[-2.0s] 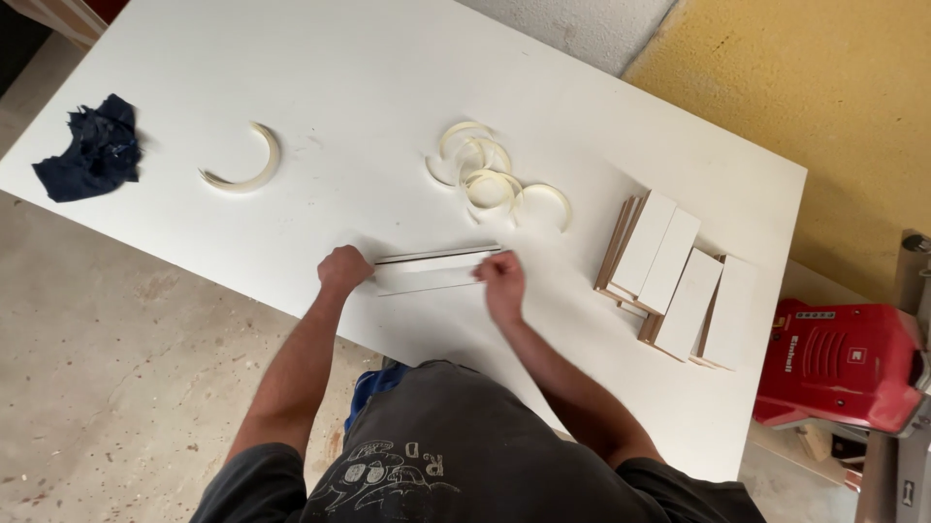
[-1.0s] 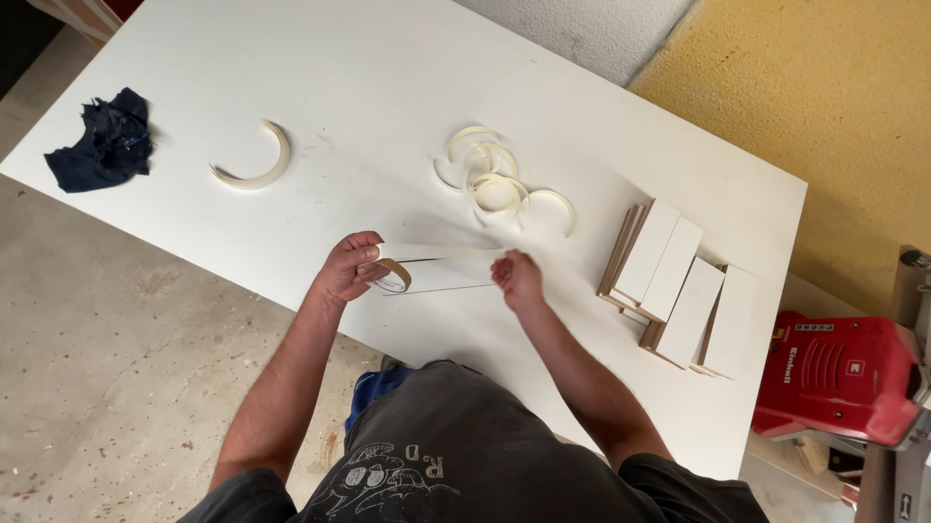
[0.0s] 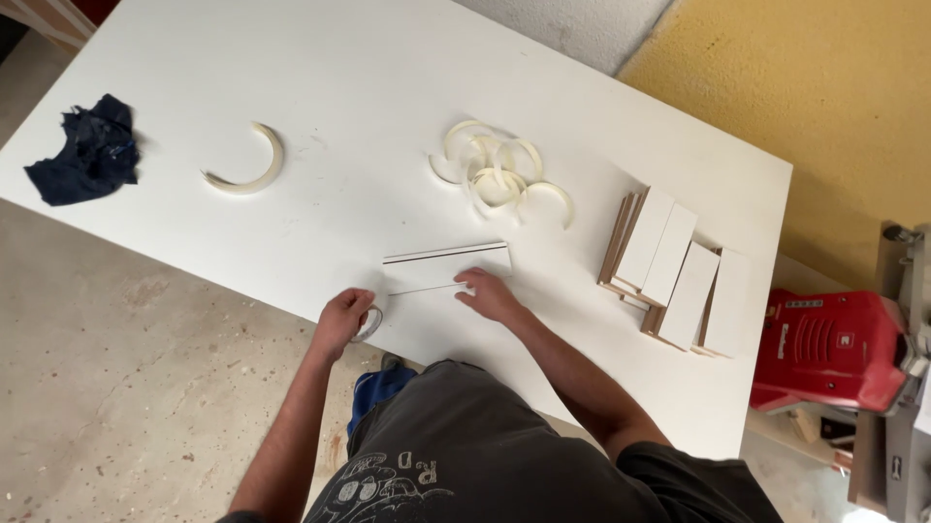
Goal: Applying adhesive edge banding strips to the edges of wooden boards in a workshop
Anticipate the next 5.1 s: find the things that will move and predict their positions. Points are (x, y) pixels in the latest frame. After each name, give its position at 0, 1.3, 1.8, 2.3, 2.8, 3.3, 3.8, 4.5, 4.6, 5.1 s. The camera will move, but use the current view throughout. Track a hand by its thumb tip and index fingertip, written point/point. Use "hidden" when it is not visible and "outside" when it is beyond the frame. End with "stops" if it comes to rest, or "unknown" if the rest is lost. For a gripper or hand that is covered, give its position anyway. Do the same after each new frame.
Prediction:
small roll of white edge banding: (367, 323) (391, 336) (175, 423) outside outside outside outside outside outside outside
left hand: (369, 294)/(373, 302) (393, 331)/(377, 316) (184, 422)/(169, 413) outside outside outside outside outside outside outside
right hand: (459, 296)/(455, 280) (400, 345)/(400, 343) (196, 433)/(179, 416) outside outside outside outside outside outside outside

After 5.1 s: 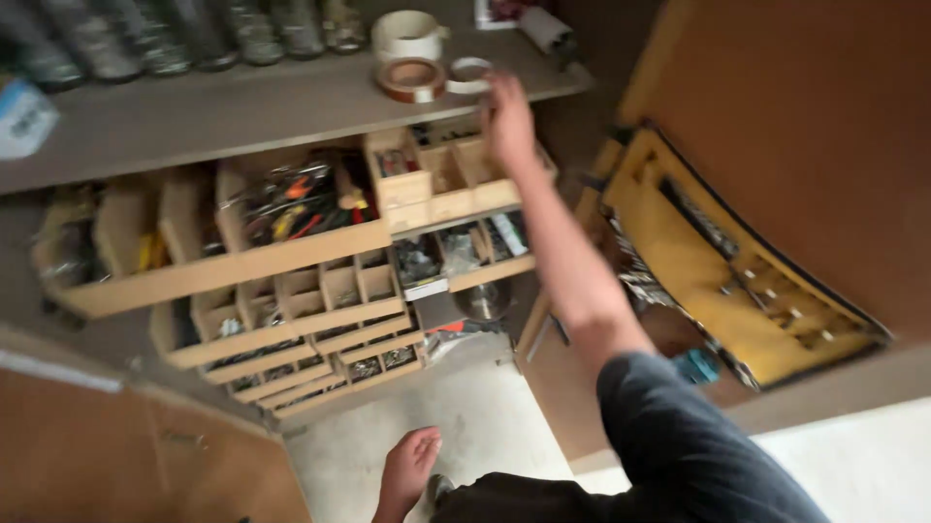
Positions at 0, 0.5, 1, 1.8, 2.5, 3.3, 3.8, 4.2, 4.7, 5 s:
left hand: (438, 442)/(439, 432) (534, 506)/(537, 499) outside outside outside outside outside outside outside outside
right hand: (489, 109)/(481, 78) outside unknown

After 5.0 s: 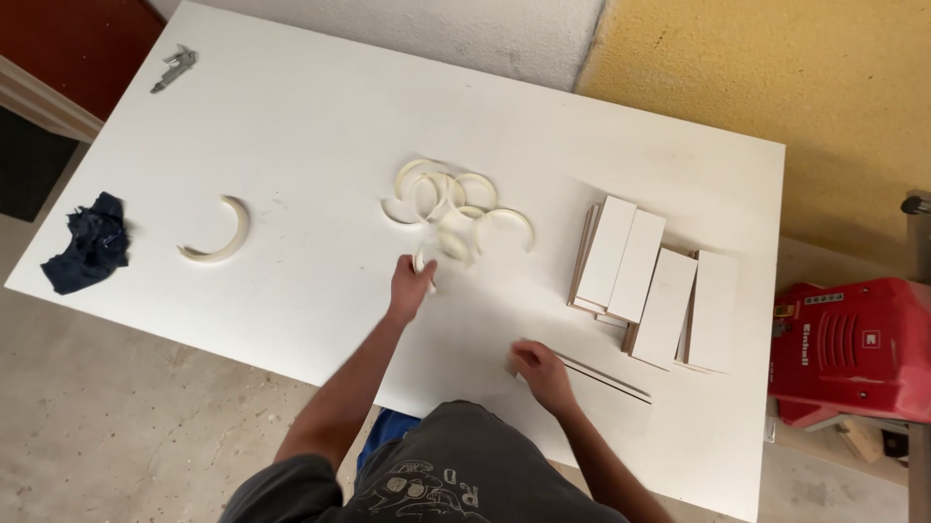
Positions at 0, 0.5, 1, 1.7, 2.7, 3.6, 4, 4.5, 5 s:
bunch of curled edge banding strips: (448, 208) (418, 303) (429, 305) (394, 305) (429, 279) (387, 272) (371, 257) (381, 257) (369, 266)
left hand: (434, 262)/(421, 265) (392, 320)/(379, 315) (341, 294)/(345, 302) (346, 274)/(364, 279) (388, 290)/(396, 293) (348, 233)/(363, 233) (345, 247)/(356, 248) (329, 227)/(363, 235) (341, 251)/(351, 252)
right hand: (512, 358)/(514, 345) (374, 324)/(376, 296) (402, 271)/(410, 255) (359, 312)/(360, 303) (407, 252)/(410, 253) (375, 313)/(374, 310) (423, 259)/(427, 252) (366, 288)/(360, 280) (435, 232)/(421, 212)

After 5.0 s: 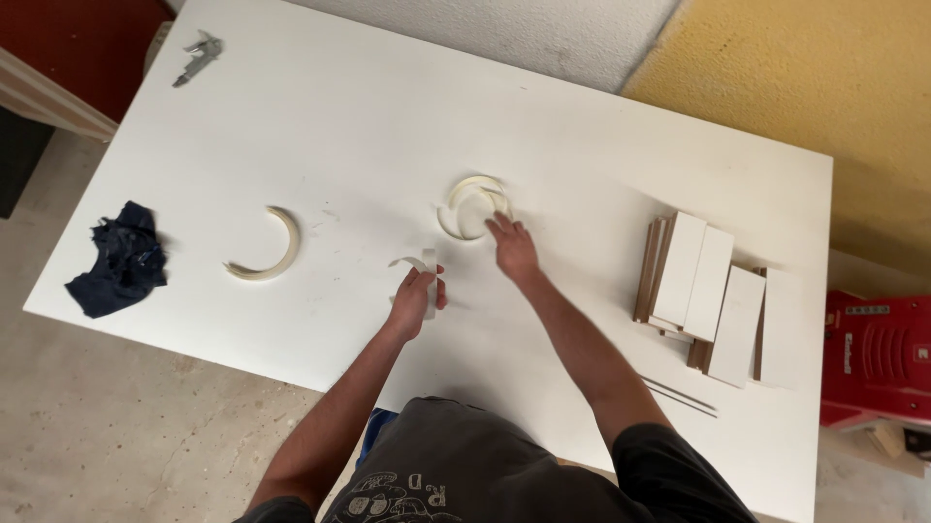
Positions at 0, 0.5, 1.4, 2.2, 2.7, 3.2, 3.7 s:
bunch of curled edge banding strips: (425, 276) (402, 236) (405, 282) (410, 269) (430, 283) (437, 277) (450, 322)
left hand: (430, 273)/(439, 273) (414, 247)/(425, 256) (407, 281)/(420, 279) (421, 268)/(433, 274) (421, 252)/(433, 263) (457, 285)/(437, 280) (458, 319)/(437, 317)
right hand: (502, 244)/(487, 223) (469, 285)/(465, 277) (487, 208)/(489, 202) (480, 260)/(478, 239) (438, 301)/(436, 292) (466, 303)/(467, 288) (468, 309)/(479, 315)

